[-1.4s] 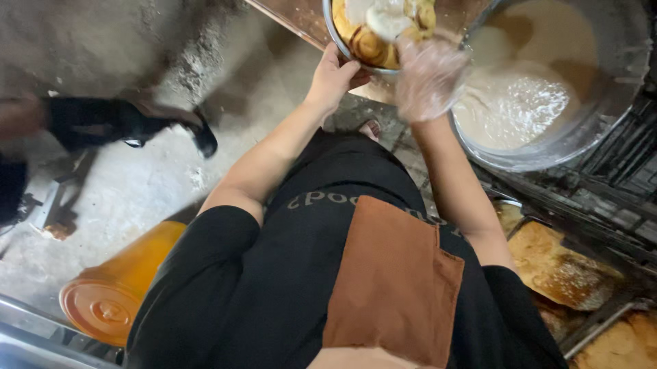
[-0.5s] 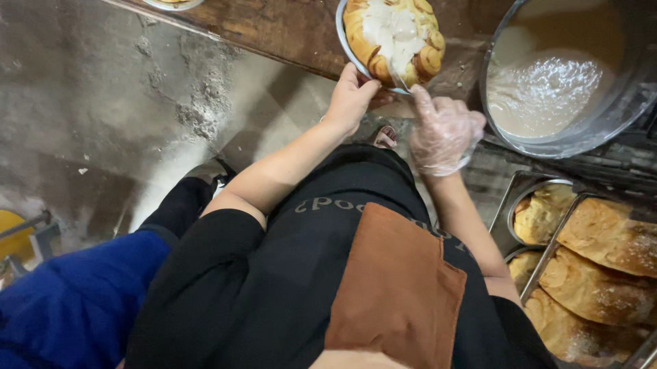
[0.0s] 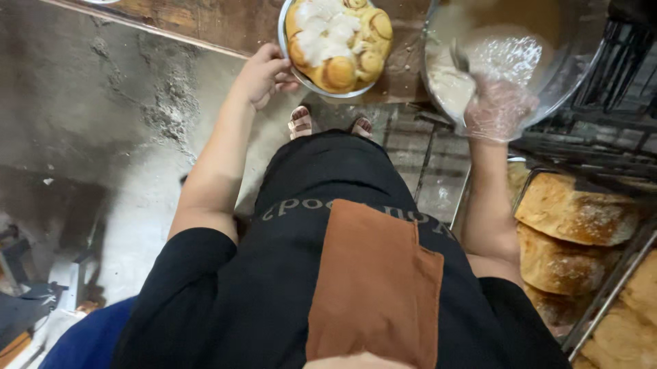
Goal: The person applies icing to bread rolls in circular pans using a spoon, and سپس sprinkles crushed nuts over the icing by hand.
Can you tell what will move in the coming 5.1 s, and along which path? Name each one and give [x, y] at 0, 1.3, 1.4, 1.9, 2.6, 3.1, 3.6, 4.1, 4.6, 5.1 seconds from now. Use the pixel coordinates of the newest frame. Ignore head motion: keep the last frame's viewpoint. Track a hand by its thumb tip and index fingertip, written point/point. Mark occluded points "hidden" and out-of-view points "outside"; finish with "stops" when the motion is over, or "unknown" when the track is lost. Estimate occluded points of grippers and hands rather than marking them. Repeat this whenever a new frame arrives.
round pan of iced rolls: [336, 39] [362, 14] [360, 16] [354, 20] [328, 11] [318, 3] [322, 0] [331, 3] outside [304, 3]
metal spoon: [461, 62] [398, 16] [387, 31] [366, 60] [370, 24] [317, 2] [341, 31] [440, 23] [397, 1] outside
left hand: [284, 61]/[286, 51] [356, 59]/[353, 49] [358, 56]/[354, 47] [337, 55]/[338, 37] [315, 63]/[308, 51] [320, 57]/[312, 45] [324, 54]/[317, 37] [294, 52]/[288, 32] [314, 46]/[306, 36] [303, 47]/[298, 32]
right hand: [468, 83]/[468, 71] [424, 37]/[411, 40] [416, 50]/[403, 40] [410, 71]/[395, 56] [396, 35]/[384, 26] [341, 30]/[336, 20] [358, 60]/[350, 46] [464, 45]/[459, 40] [411, 24]/[412, 22] [356, 13]/[346, 3]

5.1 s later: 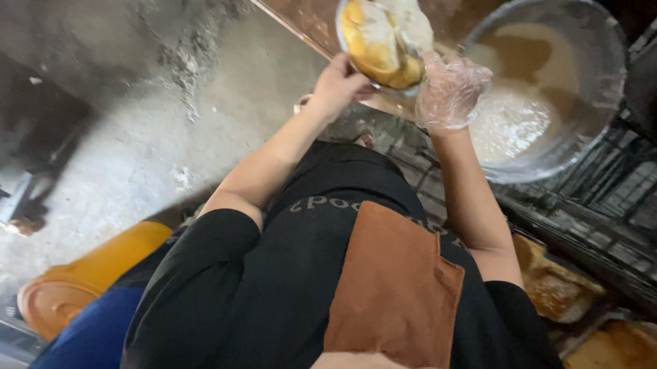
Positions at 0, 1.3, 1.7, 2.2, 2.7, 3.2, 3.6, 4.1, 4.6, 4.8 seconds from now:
round pan of iced rolls: [384, 37] [398, 55] [396, 47] [383, 31] [396, 29] [402, 38] [407, 36] [380, 34] [393, 29] [392, 28]
metal spoon: [417, 46] [422, 74] [445, 89] [468, 105] [437, 46] [421, 55] [425, 68] [469, 122] [397, 52] [395, 70]
left hand: [367, 75]/[366, 58] [359, 65]/[363, 55] [358, 62]/[363, 47] [337, 60]/[337, 42] [374, 72]/[374, 63] [384, 80]/[384, 72] [393, 79]/[393, 71] [334, 57]/[334, 44] [369, 70]/[368, 63] [369, 64]/[369, 56]
right hand: [431, 68]/[425, 56] [446, 82]/[438, 78] [443, 84]/[433, 78] [476, 122]/[480, 121] [452, 64]/[443, 61] [432, 68]/[433, 73] [443, 76]/[441, 81] [487, 134]/[479, 136] [417, 67]/[419, 69] [419, 83]/[414, 79]

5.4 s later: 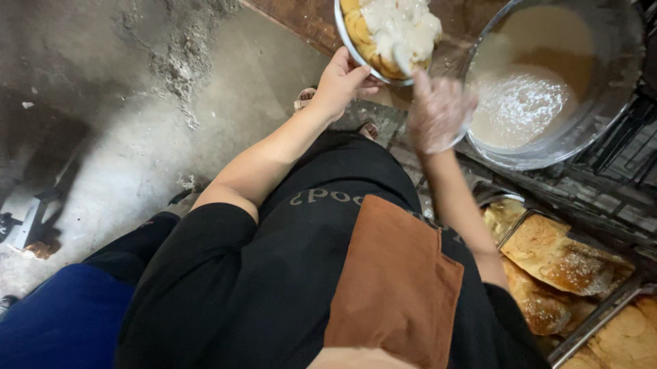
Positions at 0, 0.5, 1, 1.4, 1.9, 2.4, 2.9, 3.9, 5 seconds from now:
round pan of iced rolls: [388, 29] [363, 27] [362, 28] [361, 28] [364, 40] [358, 33] [355, 37] [346, 24] [351, 19]
metal spoon: [407, 64] [476, 86] [417, 30] [401, 49] [380, 72] [369, 80] [366, 80] [326, 53] [364, 52]
left hand: [367, 66]/[366, 54] [316, 52]/[316, 39] [335, 74]/[331, 60] [331, 72]/[327, 60] [324, 62]/[321, 56] [311, 39]/[311, 32] [305, 27]/[305, 20] [315, 72]/[321, 59] [330, 61]/[333, 53]
right hand: [432, 75]/[422, 72] [487, 103]/[498, 99] [447, 53]/[436, 41] [405, 63]/[415, 65] [417, 95]/[411, 88] [401, 106]/[391, 92] [388, 102]/[384, 86] [354, 75]/[350, 62] [388, 65]/[384, 60]

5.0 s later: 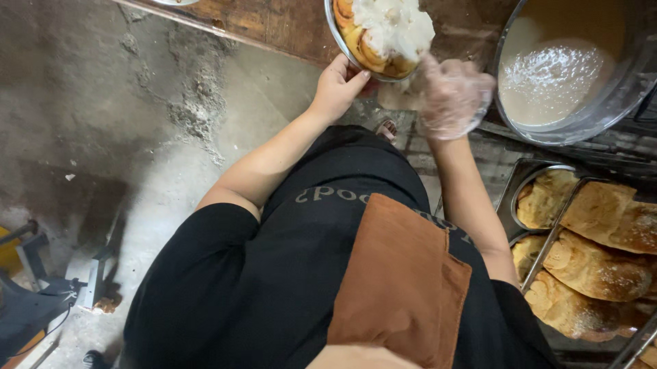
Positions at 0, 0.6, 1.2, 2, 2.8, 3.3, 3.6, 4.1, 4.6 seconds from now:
round pan of iced rolls: [380, 27] [387, 10] outside outside [361, 3] [362, 14] outside outside outside
metal spoon: [415, 51] [576, 97] [595, 100] stops
left hand: [366, 71]/[367, 64] [341, 46]/[340, 41] [340, 46]/[343, 43] [368, 34]/[368, 27] [325, 31]/[326, 27] [329, 35]/[327, 32] [326, 31]/[323, 27] [319, 28]/[316, 26] [320, 25]/[320, 15]
right hand: [429, 59]/[423, 56] [581, 122]/[584, 117] outside outside outside outside outside outside outside

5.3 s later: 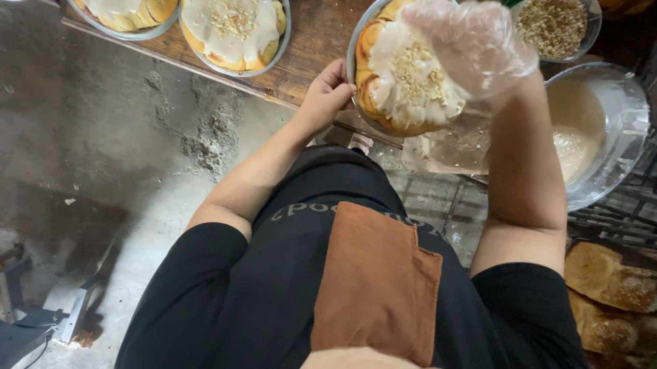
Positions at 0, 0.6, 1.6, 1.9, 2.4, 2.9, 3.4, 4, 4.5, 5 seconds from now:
round pan of iced rolls: [409, 66] [405, 24] outside outside outside stops
small round pan of plain rolls: hidden outside [437, 101] [431, 107] [417, 126] stops
large round pan of plain rolls: hidden hidden hidden hidden hidden outside outside [275, 171] [218, 233] [212, 211]
left hand: [353, 88]/[352, 84] [335, 72]/[338, 55] outside outside [366, 95]/[369, 85] [314, 168]/[315, 159] [350, 128]/[353, 113] [252, 156]/[252, 123] [226, 195]/[223, 160] [223, 162]/[244, 143]
right hand: [440, 27]/[419, 16] outside [440, 146]/[453, 140] [440, 155]/[459, 141] [559, 38]/[556, 32] outside outside [345, 157]/[345, 131] [320, 191]/[311, 169] [264, 230]/[244, 209]

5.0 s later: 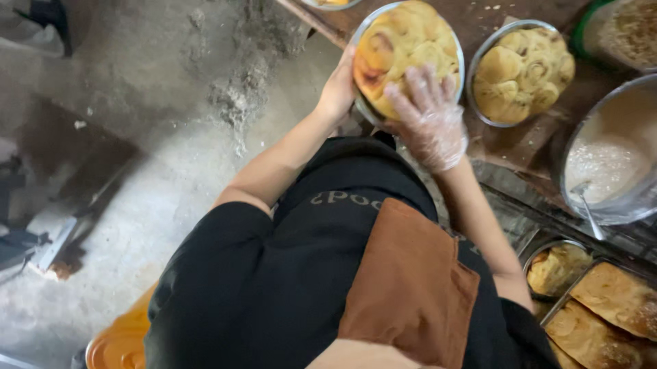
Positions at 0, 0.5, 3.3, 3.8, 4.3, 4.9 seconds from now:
large round pan of plain rolls: [408, 62] [403, 54] [420, 27] stops
right hand: [392, 128]/[394, 92] [413, 108]/[401, 90] [531, 96]/[537, 85] [529, 110]/[531, 102] [630, 117]/[639, 112] outside

